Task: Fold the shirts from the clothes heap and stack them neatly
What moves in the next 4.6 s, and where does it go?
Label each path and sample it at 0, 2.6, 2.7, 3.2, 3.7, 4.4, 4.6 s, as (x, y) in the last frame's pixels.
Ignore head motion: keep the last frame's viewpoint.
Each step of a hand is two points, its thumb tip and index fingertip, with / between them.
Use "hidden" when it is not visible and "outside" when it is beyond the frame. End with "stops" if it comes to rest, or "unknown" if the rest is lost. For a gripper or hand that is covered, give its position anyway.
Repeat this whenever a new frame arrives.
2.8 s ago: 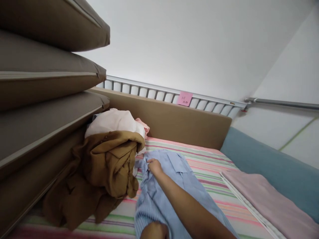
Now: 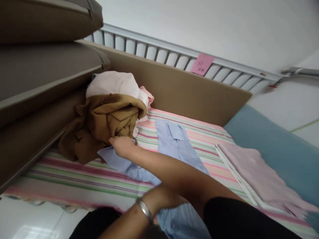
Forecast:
blue striped shirt: (178, 163) (186, 174) (189, 175) (191, 183) stops
left hand: (189, 200)/(189, 192) (182, 200)/(176, 196) (185, 200)/(178, 195) (188, 169)/(193, 170) (204, 193)/(207, 185) (195, 190)/(198, 180) (187, 177)/(192, 180)
right hand: (115, 146)/(109, 143) (229, 150)/(229, 152) (237, 147)/(236, 150) (200, 187)/(191, 183) (201, 185)/(198, 167) (197, 178)/(191, 172) (195, 181)/(189, 173)

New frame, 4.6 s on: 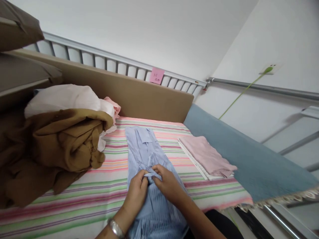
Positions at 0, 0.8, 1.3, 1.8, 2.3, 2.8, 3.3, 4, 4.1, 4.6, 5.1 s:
left hand: (148, 176)/(153, 178) (156, 177)/(154, 177) (145, 169)/(148, 162) (143, 168)/(147, 160) (157, 179)/(154, 166) (155, 176)/(148, 160) (143, 165)/(135, 156) (150, 181)/(153, 167) (148, 178)/(148, 162) (147, 166)/(148, 171) (144, 163)/(149, 169)
right hand: (156, 177)/(150, 173) (160, 163)/(152, 169) (169, 180)/(162, 164) (166, 166)/(161, 167) (165, 160)/(167, 165) (169, 157)/(170, 161) (166, 158)/(166, 159) (161, 157)/(158, 152) (160, 158)/(157, 153) (155, 165)/(156, 167) (160, 170)/(159, 167)

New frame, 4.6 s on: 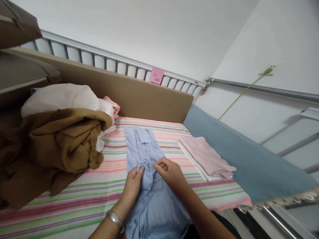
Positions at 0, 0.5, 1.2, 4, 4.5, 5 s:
blue striped shirt: (153, 183) (151, 183) (153, 183) (150, 168) (151, 173) (152, 179)
left hand: (146, 167)/(147, 172) (142, 164)/(148, 170) (141, 181)/(142, 180) unknown
right hand: (153, 166)/(155, 168) (158, 171)/(157, 168) (170, 145)/(171, 147) (150, 124)/(150, 123) unknown

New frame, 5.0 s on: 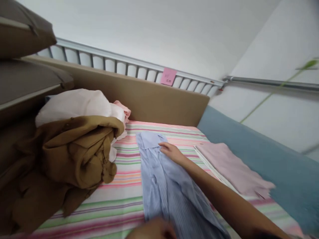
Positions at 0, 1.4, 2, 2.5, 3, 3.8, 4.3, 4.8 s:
blue striped shirt: (172, 196) (179, 217) (173, 193) (164, 182) (168, 175) (183, 198) (178, 210) (177, 216)
left hand: (177, 237)/(176, 238) outside (145, 164)/(143, 169) (151, 140)/(147, 140) (153, 123)/(148, 119) (170, 207)/(177, 203) outside (154, 198)/(149, 199)
right hand: (161, 149)/(159, 144) (218, 237)/(218, 238) (191, 162)/(190, 164) unknown

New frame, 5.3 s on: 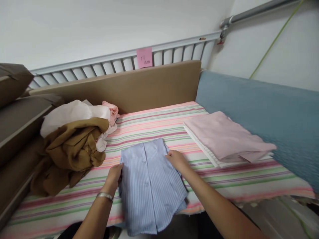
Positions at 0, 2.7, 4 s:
blue striped shirt: (149, 184) (146, 163) (154, 185)
left hand: (123, 163)/(124, 169) (131, 180)/(138, 180) (128, 165)/(129, 166)
right hand: (167, 155)/(169, 158) (164, 166)/(160, 166) (171, 155)/(171, 158)

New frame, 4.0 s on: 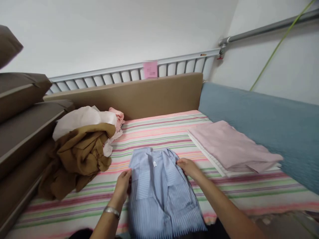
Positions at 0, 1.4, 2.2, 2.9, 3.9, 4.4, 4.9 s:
left hand: (135, 171)/(136, 173) (143, 163)/(144, 164) (148, 167)/(150, 161) (153, 170)/(154, 178) (135, 161)/(133, 161) (137, 166)/(136, 170) (131, 170)/(131, 171)
right hand: (178, 163)/(178, 166) (165, 157)/(162, 154) (164, 177)/(161, 177) (164, 170)/(159, 170) (179, 152)/(179, 152) (174, 157)/(173, 160) (180, 157)/(178, 159)

